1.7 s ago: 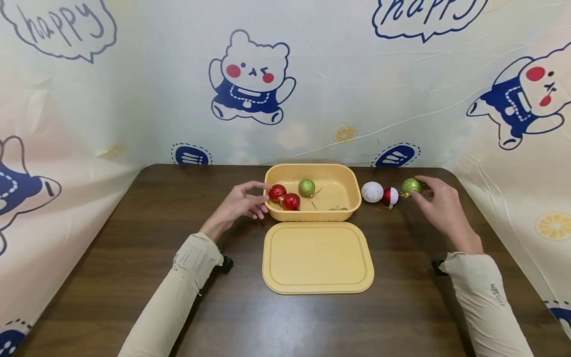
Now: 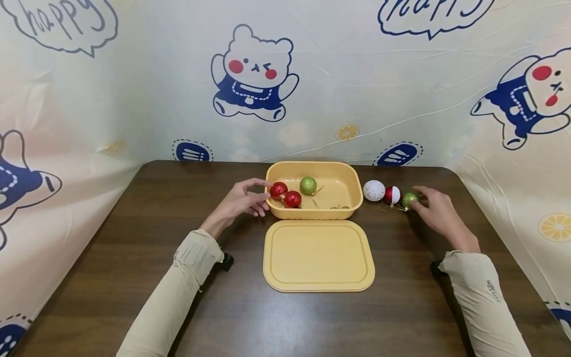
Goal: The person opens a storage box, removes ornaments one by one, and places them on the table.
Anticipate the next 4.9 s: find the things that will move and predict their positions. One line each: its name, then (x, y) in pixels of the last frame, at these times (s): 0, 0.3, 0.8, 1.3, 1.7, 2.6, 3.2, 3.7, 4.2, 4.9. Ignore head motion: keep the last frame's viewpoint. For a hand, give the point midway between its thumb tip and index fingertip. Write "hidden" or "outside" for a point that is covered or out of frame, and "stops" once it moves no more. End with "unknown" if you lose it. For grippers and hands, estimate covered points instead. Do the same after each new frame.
right hand: (404, 194) (403, 192) (397, 186) (379, 181) (359, 177) (326, 173) (311, 176) (302, 183) (299, 185) (298, 190)

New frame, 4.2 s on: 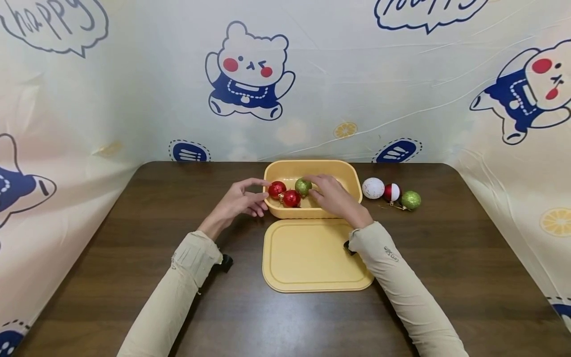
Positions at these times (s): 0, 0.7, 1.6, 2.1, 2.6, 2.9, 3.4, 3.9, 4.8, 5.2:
green glitter ball ornament: (303, 186) (307, 192) (310, 192) (314, 188) (323, 185) (330, 186) (335, 186) (340, 187) (357, 188) (366, 188)
right hand: (297, 184) (297, 189) (298, 189) (302, 187) (311, 184) (319, 184) (324, 185) (329, 185) (345, 187) (356, 187)

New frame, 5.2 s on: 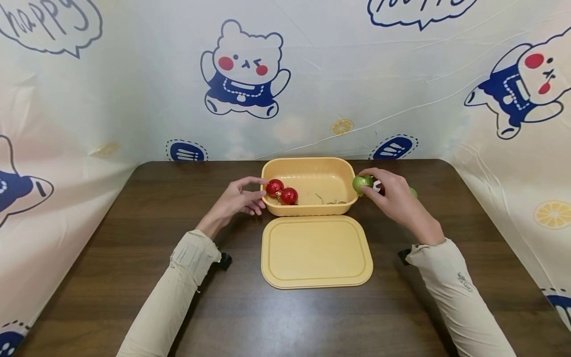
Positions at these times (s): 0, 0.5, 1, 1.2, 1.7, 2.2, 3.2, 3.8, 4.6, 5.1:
green glitter ball ornament: (362, 184) (372, 188) (376, 192) (375, 194) (375, 197) (374, 197) (369, 203) stops
right hand: (352, 184) (363, 188) (365, 192) (365, 193) (367, 194) (366, 195) (362, 189) (352, 186) (309, 181) (292, 184)

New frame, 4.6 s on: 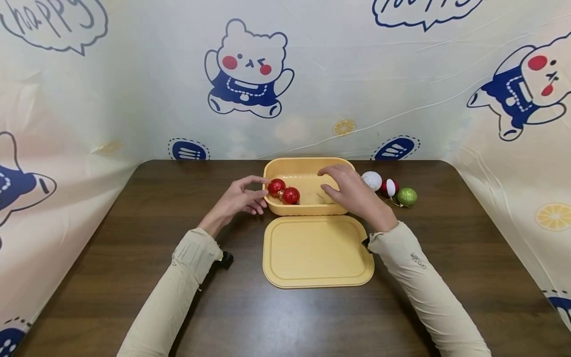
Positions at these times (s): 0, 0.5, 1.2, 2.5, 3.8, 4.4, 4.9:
shiny red ball ornament: (290, 195) (290, 195) (290, 195) (296, 196) (303, 192) (311, 189) (317, 191)
right hand: (312, 181) (294, 184) (279, 190) (282, 193) (289, 190) (297, 189) (303, 191)

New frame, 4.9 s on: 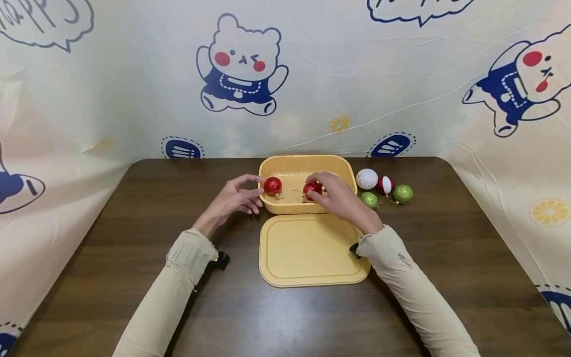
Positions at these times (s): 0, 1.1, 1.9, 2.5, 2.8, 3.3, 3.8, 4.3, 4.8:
shiny red ball ornament: (312, 189) (333, 189) (351, 188) (366, 190) (377, 191) (387, 189) (387, 193) (388, 195) (387, 198)
right hand: (298, 190) (322, 187) (339, 188) (357, 188) (367, 189) (378, 187) (378, 191) (378, 196) (376, 199)

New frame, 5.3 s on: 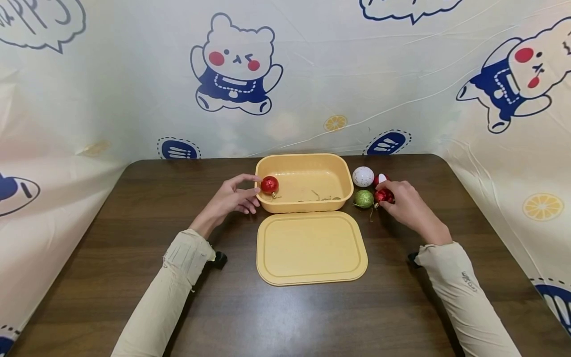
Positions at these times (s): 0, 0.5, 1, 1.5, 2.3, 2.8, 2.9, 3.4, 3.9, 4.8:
right hand: (372, 198) (371, 193) (363, 184) (354, 183) (327, 179) (312, 179) (309, 179) (293, 182) (279, 182) (261, 187)

